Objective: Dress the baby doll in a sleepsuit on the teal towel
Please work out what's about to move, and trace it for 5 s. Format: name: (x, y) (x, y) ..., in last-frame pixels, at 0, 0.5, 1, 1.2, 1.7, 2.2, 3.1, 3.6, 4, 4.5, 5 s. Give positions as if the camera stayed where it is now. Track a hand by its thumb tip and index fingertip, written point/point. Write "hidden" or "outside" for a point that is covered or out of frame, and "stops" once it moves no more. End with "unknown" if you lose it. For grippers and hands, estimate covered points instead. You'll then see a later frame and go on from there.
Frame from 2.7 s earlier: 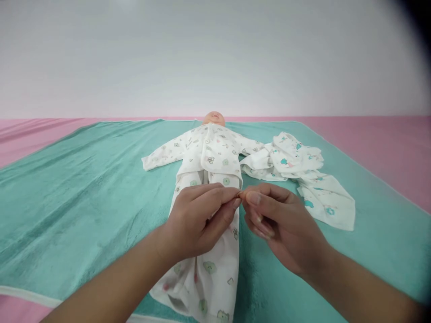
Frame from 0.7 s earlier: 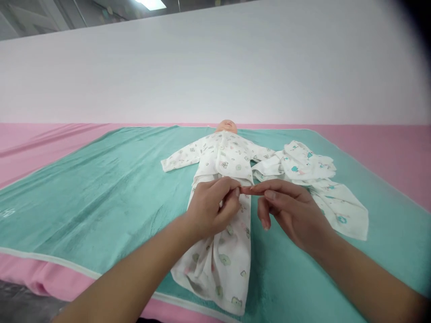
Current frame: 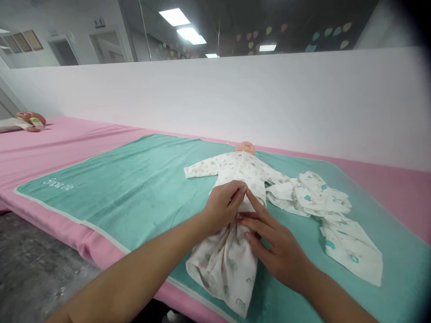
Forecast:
left hand: (244, 190)/(245, 200) (246, 188)/(252, 196) (234, 182)/(241, 178) (226, 178)/(232, 173) (236, 176)/(240, 166) (240, 176)/(243, 172) (233, 179)/(247, 166) (236, 183)/(247, 166) (238, 181)/(253, 170) (241, 176)/(249, 174) (240, 173)/(248, 173)
right hand: (250, 237)/(235, 225) (257, 232)/(245, 217) (257, 225)/(246, 218) (261, 216)/(250, 211) (270, 198)/(262, 217) (242, 211)/(239, 201) (236, 174)/(239, 181) (245, 177)/(244, 185) (253, 178)/(253, 183) (246, 173)/(242, 180) (247, 174)/(241, 178)

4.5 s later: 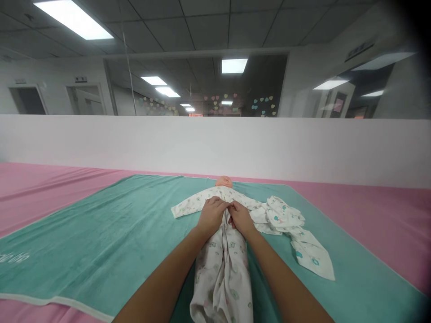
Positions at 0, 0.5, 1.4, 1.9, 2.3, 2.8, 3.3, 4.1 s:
white baby shirt with grey-green prints: (224, 199) (224, 199) (224, 205) (226, 204) (226, 205) (224, 202) (220, 203) (214, 203)
left hand: (226, 209)/(232, 206) (226, 207)/(231, 205) (213, 197)/(215, 196) (223, 189)/(227, 184) (226, 188)/(229, 185) (197, 198)/(205, 192) (195, 204)/(197, 193) (185, 196)/(188, 191)
right hand: (230, 206)/(228, 212) (231, 206)/(227, 211) (242, 204)/(241, 200) (233, 205)/(231, 197) (233, 203)/(231, 196) (263, 212)/(259, 201) (215, 208)/(212, 200) (206, 200)/(204, 194)

